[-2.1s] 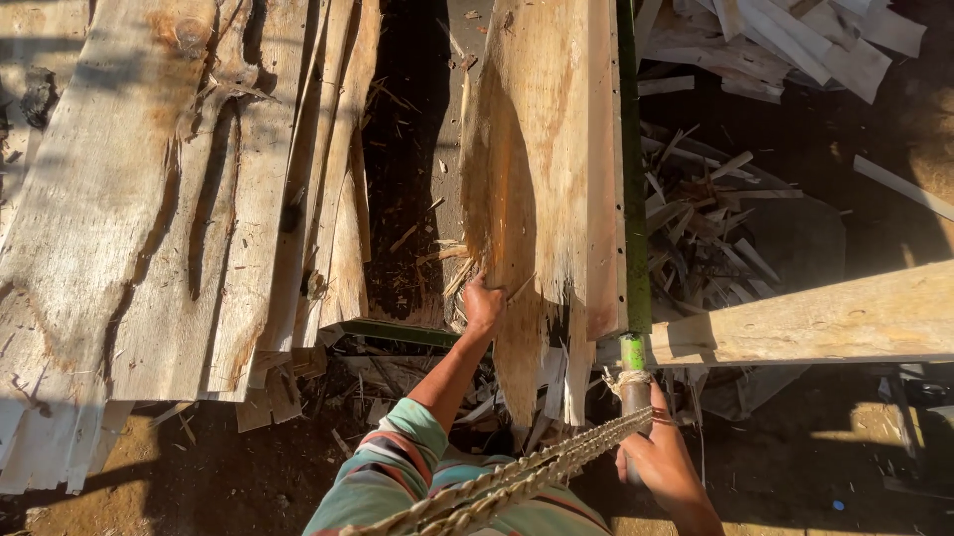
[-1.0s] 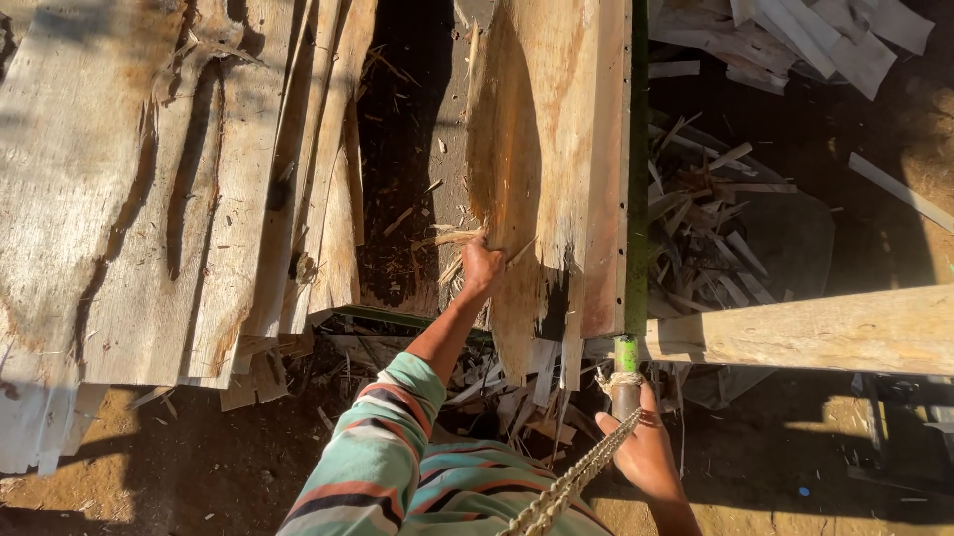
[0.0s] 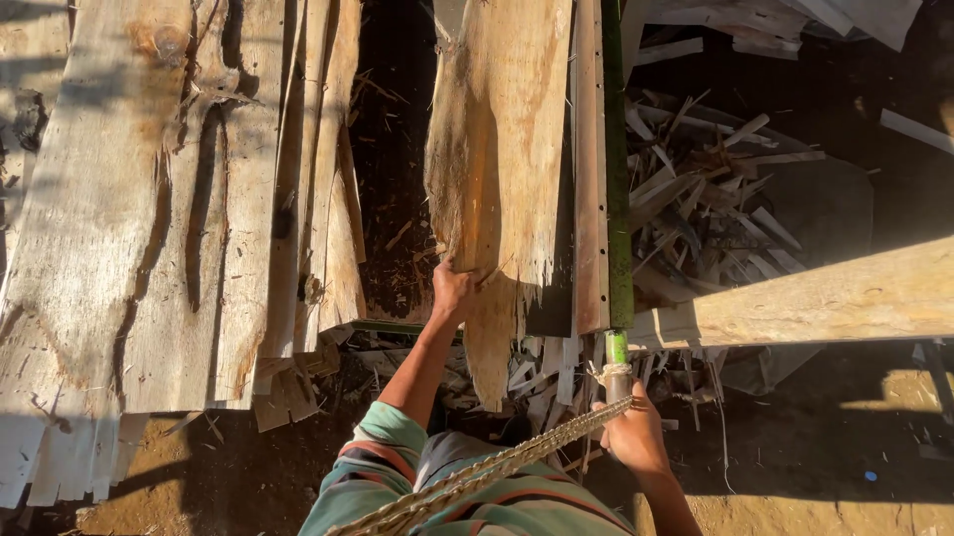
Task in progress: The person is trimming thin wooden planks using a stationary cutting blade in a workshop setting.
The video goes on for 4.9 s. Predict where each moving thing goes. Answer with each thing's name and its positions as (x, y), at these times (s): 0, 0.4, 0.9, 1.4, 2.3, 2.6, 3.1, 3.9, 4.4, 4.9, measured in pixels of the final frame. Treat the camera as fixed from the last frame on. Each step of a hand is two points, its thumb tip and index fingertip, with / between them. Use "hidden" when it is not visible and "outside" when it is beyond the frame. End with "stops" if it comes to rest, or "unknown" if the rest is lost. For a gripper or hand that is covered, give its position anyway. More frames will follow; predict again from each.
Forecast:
thin golden wooden plank: (499, 149) (465, 174) (459, 182) (468, 169) (522, 115) (502, 176) (495, 170) (485, 175) (465, 178) (478, 185)
green cutting blade with lever handle: (604, 171) (614, 179) (622, 189) (639, 183) (620, 182) (625, 170) stops
left hand: (477, 268)/(472, 249) (420, 342)/(413, 322) (479, 350)/(438, 312) (491, 331)/(476, 292) (493, 226)/(499, 194) (477, 299)/(446, 270) (448, 343)/(426, 327) (478, 320)/(493, 312) (421, 370)/(420, 332) (472, 343)/(468, 359)
right hand: (595, 405)/(610, 388) (607, 417)/(619, 400) (612, 418)/(629, 407) (616, 413)/(630, 407) (615, 381)/(602, 364) (575, 414)/(558, 403) (480, 373)/(493, 353) (458, 361)/(479, 313) (495, 333)/(518, 322) (512, 323)/(513, 298)

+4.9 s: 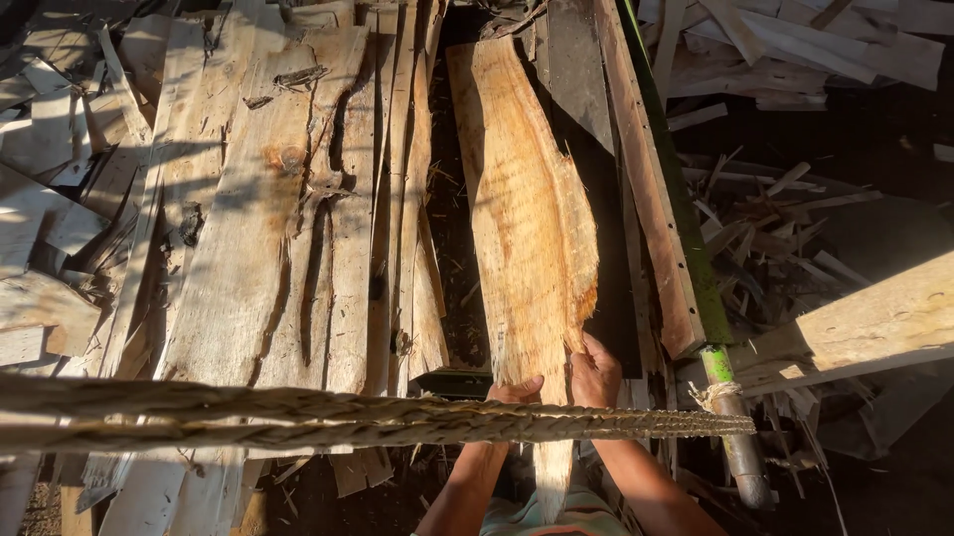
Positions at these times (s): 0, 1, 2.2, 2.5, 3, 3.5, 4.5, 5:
thin golden wooden plank: (529, 231) (570, 217) (570, 219) (567, 212) (568, 216) (557, 233) (583, 260) (544, 242)
green cutting blade with lever handle: (663, 201) (657, 190) (643, 205) (641, 218) (639, 216) (638, 224) (655, 219) (655, 219)
left hand: (535, 377)/(532, 395) (536, 369)/(554, 361) (567, 364)/(572, 347) (584, 351)/(571, 334) (583, 350)/(566, 322) (572, 359)/(561, 350) (539, 237)/(543, 251) (528, 232)/(527, 220)
right hand: (573, 352)/(571, 328) (692, 436)/(696, 424) (674, 437)/(691, 417) (669, 442)/(684, 428) (661, 442)/(678, 423) (673, 438)/(679, 442) (657, 493)/(649, 492) (635, 464)/(636, 443)

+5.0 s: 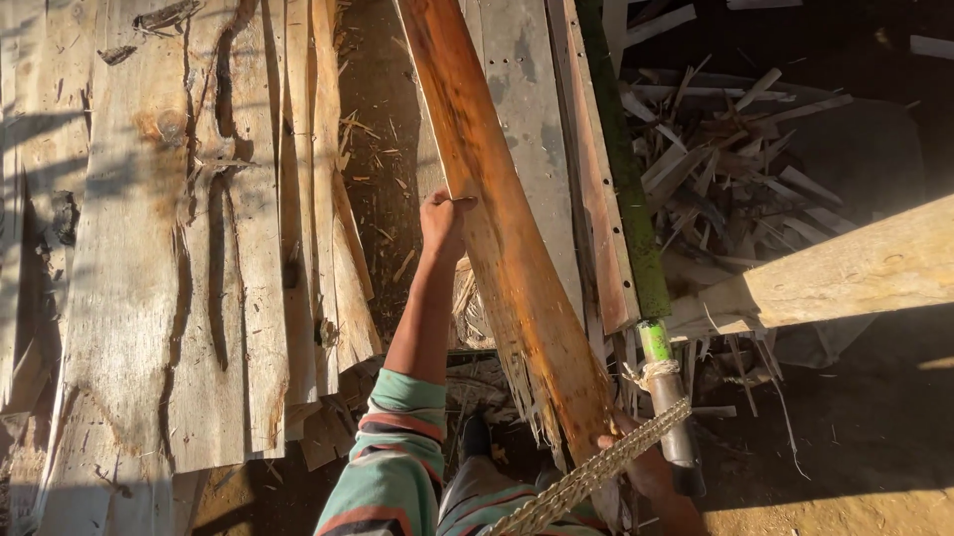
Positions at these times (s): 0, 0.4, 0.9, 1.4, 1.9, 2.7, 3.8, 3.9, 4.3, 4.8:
thin golden wooden plank: (492, 208) (289, 193) (292, 273) (304, 267) (326, 257) (278, 288) (280, 355) (308, 344) (360, 293) (345, 274)
green cutting blade with lever handle: (613, 176) (613, 176) (589, 218) (579, 224) (592, 236) (577, 239) (607, 308) (607, 308) (607, 308) (617, 277)
left hand: (471, 201)/(470, 186) (333, 244)/(317, 226) (363, 283)/(372, 309) (401, 273)/(408, 292) (404, 272)/(408, 294) (374, 317)/(361, 320) (277, 368)/(272, 353) (334, 354)/(312, 331) (411, 343)/(384, 341) (409, 325)/(406, 328)
right hand: (600, 433)/(603, 408) (657, 338)/(661, 320) (618, 441)/(636, 384) (613, 428)/(627, 412) (640, 450)/(656, 419) (618, 438)/(634, 430) (582, 530)/outside (590, 515)/outside (614, 486)/(598, 472) (668, 473)/(653, 460)

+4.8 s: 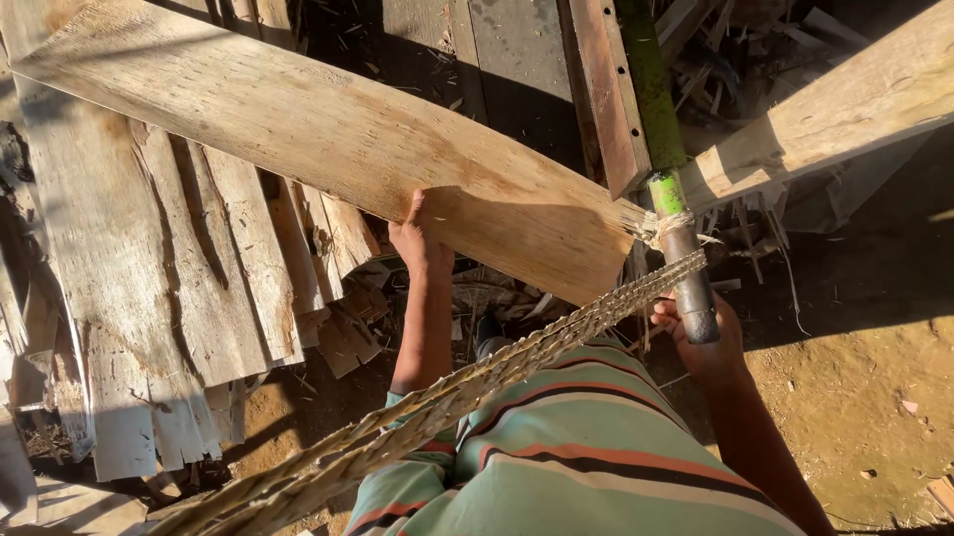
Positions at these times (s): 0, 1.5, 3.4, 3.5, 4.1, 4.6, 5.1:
thin golden wooden plank: (343, 141) (308, 146) (305, 147) (299, 153) (291, 317) outside outside
green cutting blade with lever handle: (629, 89) (592, 65) outside outside outside stops
left hand: (416, 192)/(413, 199) (416, 138)/(434, 151) (411, 144)/(413, 162) (402, 149)/(406, 161) (380, 299)/(372, 284) outside (144, 452)/(135, 448)
right hand: (687, 301)/(672, 295) (658, 304)/(674, 268) (700, 308)/(692, 298) unknown

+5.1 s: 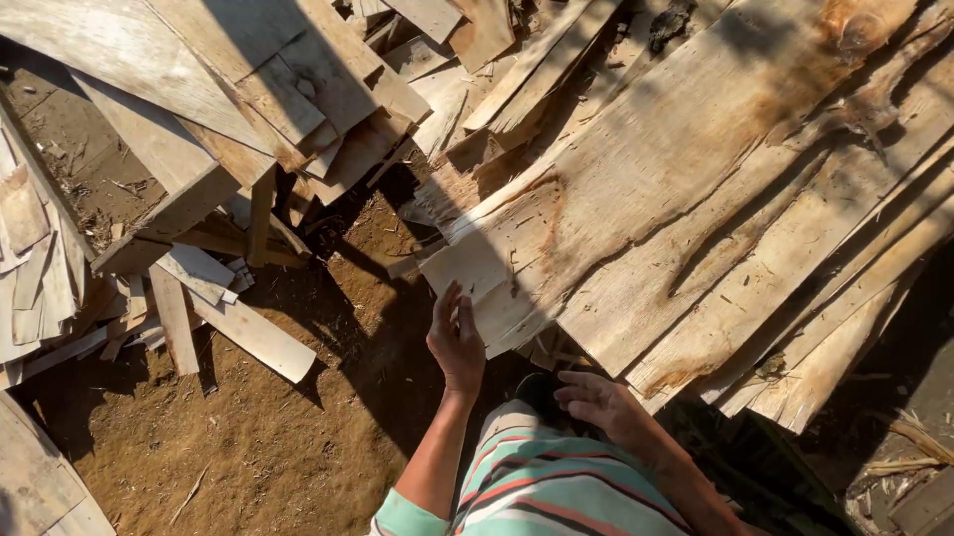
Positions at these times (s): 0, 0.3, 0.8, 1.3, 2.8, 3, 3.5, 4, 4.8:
wide knotted veneer sheet: (656, 156) (656, 156) (656, 156) (698, 143) (654, 175) (683, 198) (730, 200) (725, 217) (736, 194)
left hand: (467, 300)/(455, 281) (641, 365)/(632, 323) (492, 244)/(457, 211) (475, 231)/(471, 220) (495, 304)/(492, 270) (532, 334)/(526, 297) (567, 359)/(570, 317) (575, 363)/(577, 317) (645, 366)/(641, 310)
right hand: (572, 405)/(564, 377) (635, 424)/(630, 405) (634, 437)/(630, 413) (561, 359)/(571, 328) (607, 272)/(650, 258) (648, 283)/(710, 267) (630, 347)/(700, 338) (618, 343)/(701, 332) (662, 316)/(727, 291)

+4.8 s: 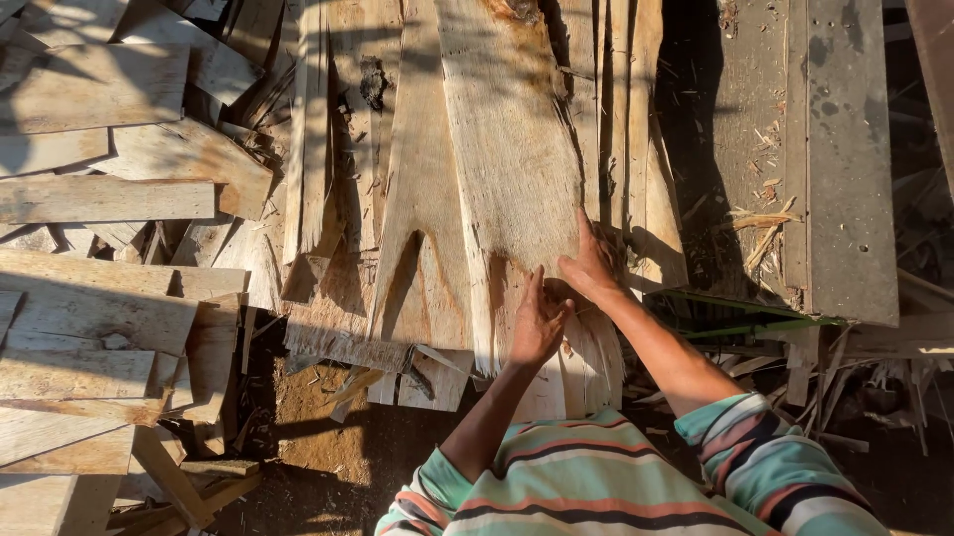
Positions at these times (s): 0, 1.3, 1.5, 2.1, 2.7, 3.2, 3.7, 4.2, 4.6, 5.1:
wide knotted veneer sheet: (514, 149) (469, 165) (475, 176) (478, 181) (472, 190) (481, 188) (494, 179) (493, 189) (622, 201) (692, 213)
narrow ragged veneer piece: hidden hidden hidden hidden hidden hidden hidden hidden (346, 196) (357, 163)
left hand: (574, 304)/(539, 268) (408, 281)/(407, 281) (403, 283)/(396, 283) (397, 287)/(384, 278) (395, 287)/(383, 283) (392, 287)/(377, 279) (406, 267)/(410, 279) (411, 292)/(412, 301) (373, 323)/(370, 336) (427, 320)/(388, 292)
right hand: (559, 258)/(582, 206) (528, 262)/(554, 216) (555, 282)/(586, 240) (566, 259)/(594, 233) (613, 326)/(657, 292) (654, 343)/(655, 326) (643, 285)/(627, 289) (586, 244)/(596, 236) (668, 261)/(672, 245) (733, 290)/(736, 280)

